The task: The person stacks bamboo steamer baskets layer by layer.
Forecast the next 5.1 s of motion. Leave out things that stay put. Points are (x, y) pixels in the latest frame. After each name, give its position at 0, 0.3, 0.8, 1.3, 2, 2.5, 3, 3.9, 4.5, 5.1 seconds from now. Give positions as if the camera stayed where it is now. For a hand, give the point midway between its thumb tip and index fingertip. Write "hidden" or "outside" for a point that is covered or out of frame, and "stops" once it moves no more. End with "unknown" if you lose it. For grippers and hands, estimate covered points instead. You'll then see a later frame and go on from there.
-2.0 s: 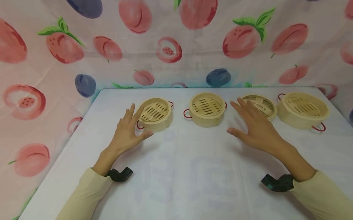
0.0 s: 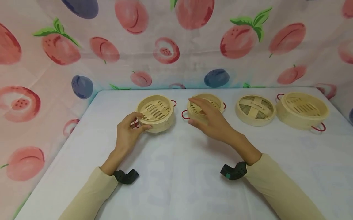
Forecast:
bamboo steamer basket with red handles: (156, 113) (160, 113) (169, 117) (180, 128) (195, 139) (200, 142) stops
left hand: (149, 123) (150, 123) (157, 127) (165, 136) (179, 147) (185, 149) stops
right hand: (189, 110) (187, 109) (188, 114) (199, 124) (214, 141) (219, 147) (221, 150) (220, 151) (222, 139) (229, 111)

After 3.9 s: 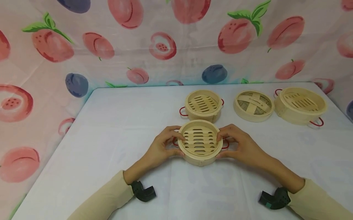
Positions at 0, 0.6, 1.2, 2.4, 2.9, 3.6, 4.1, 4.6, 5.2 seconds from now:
bamboo steamer basket with red handles: (203, 106) (203, 106) (203, 106) (202, 106) (203, 105) (204, 105) (204, 105) (208, 102) (207, 97)
right hand: (218, 149) (220, 136) (227, 108) (218, 108) (218, 111) (216, 111) (216, 110) (220, 106) (222, 104)

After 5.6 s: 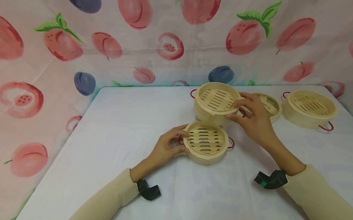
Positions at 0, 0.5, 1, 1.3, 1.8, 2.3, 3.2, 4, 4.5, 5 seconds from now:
bamboo steamer basket with red handles: (217, 104) (214, 111) (212, 116) (210, 117) (208, 123) (208, 126) (207, 131) stops
left hand: (190, 144) (189, 142) (189, 139) (189, 139) (186, 136) (186, 135) (186, 135) (186, 136) (186, 136) (188, 139)
right hand: (229, 112) (228, 120) (226, 124) (224, 127) (223, 133) (225, 139) (225, 143) stops

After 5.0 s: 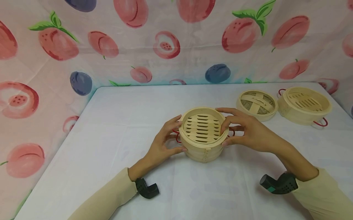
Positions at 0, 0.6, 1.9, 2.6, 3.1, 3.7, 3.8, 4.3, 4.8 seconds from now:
right hand: (223, 139) (223, 139) (277, 103) (323, 91) (326, 100) (311, 111) (311, 111) (314, 111) (316, 110)

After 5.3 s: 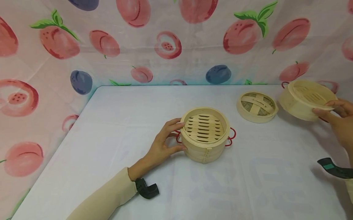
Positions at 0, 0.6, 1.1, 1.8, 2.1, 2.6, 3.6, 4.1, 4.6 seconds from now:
bamboo steamer basket with red handles: (308, 100) (303, 94) (298, 91) (286, 89) (279, 91) (268, 93) (250, 102) (241, 106) (232, 105)
right hand: (318, 107) (316, 102) (312, 96) (302, 96) (296, 99) (284, 104) (268, 114) (261, 118) (249, 115)

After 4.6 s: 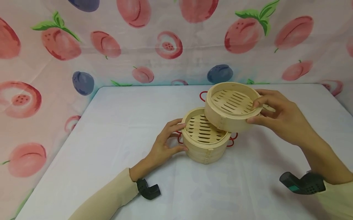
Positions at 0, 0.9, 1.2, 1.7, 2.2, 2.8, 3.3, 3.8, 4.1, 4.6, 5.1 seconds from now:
bamboo steamer basket with red handles: (233, 106) (218, 106) (216, 108) (210, 114) (209, 115) (208, 117) stops
left hand: (187, 138) (187, 137) (187, 137) (185, 135) stops
right hand: (251, 115) (238, 114) (235, 115) (231, 120) (230, 122) (229, 123) (229, 124) (230, 126) (230, 127) (230, 128) (228, 123)

